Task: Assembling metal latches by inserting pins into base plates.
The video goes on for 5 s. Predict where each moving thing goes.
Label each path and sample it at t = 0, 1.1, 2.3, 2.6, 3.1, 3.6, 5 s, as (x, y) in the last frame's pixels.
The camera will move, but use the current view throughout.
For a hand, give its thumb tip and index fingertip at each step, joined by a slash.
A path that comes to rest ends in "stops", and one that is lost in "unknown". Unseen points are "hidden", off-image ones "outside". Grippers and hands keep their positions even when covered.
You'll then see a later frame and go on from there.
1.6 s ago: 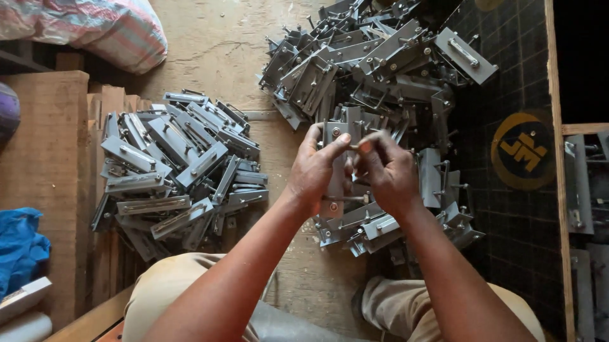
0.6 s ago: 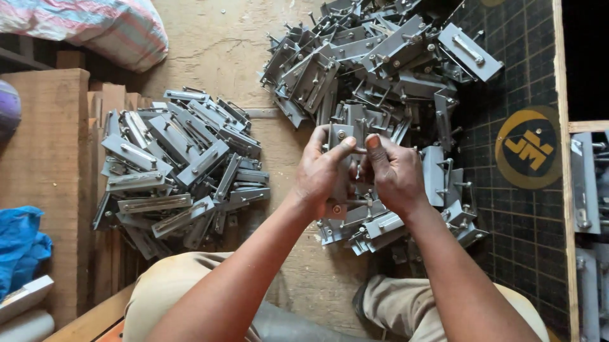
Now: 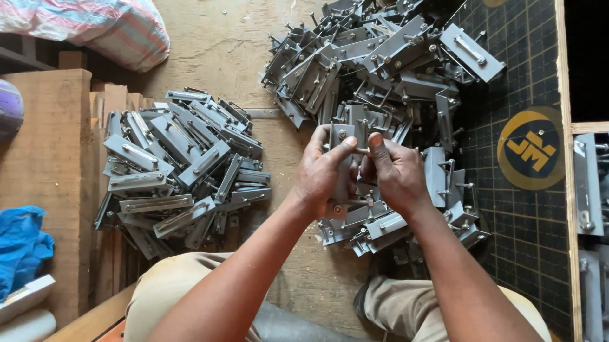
gray metal latch bracket with two bolts: (341, 171) (344, 173) (346, 176) (339, 166) (310, 149) (317, 153) (319, 153)
left hand: (353, 137)/(347, 132) (333, 135)/(340, 133) (345, 141)/(348, 141) (336, 128)/(336, 126) (298, 105)/(301, 103) (308, 111)/(312, 110) (309, 113)/(313, 114)
right hand: (366, 135)/(358, 169) (377, 138)/(361, 161) (387, 146)/(367, 163) (382, 135)/(355, 152) (344, 157)/(341, 174) (350, 150)/(352, 190) (348, 151)/(353, 185)

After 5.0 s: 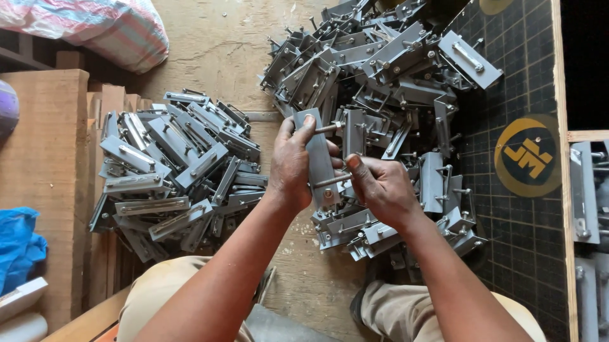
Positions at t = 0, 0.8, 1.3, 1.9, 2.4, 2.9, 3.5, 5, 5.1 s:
gray metal latch bracket with two bolts: (318, 158) (317, 158) (320, 161) (334, 172) (342, 171) (335, 159) (344, 166) (344, 184) (346, 184)
left hand: (309, 117)/(313, 118) (308, 117)/(312, 121) (312, 119)/(313, 120) (337, 144)/(331, 137) (349, 154)/(343, 130) (354, 142)/(351, 145) (350, 165)/(335, 146) (333, 133)/(342, 143) (332, 134)/(341, 144)
right hand: (348, 157)/(351, 190) (346, 162)/(350, 187) (343, 164)/(356, 198) (332, 172)/(335, 158) (345, 166)/(339, 158) (343, 163)/(344, 163) (366, 147)/(359, 162) (368, 148)/(364, 147) (373, 143)/(360, 164)

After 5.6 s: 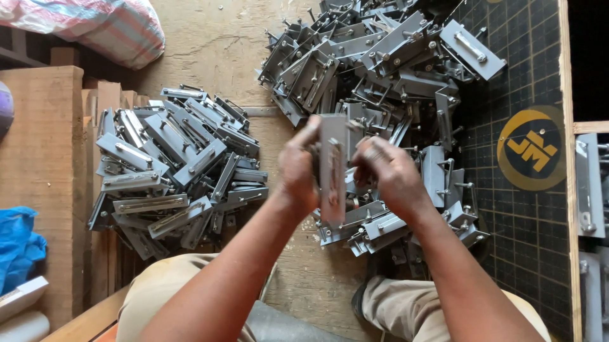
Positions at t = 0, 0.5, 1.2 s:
gray metal latch bracket with two bolts: (332, 169) (309, 151) (311, 154)
left hand: (317, 114)/(338, 130) (280, 111)/(299, 118) (277, 114)/(297, 120)
right hand: (361, 144)/(351, 168) (340, 166)/(345, 193) (343, 166)/(354, 200)

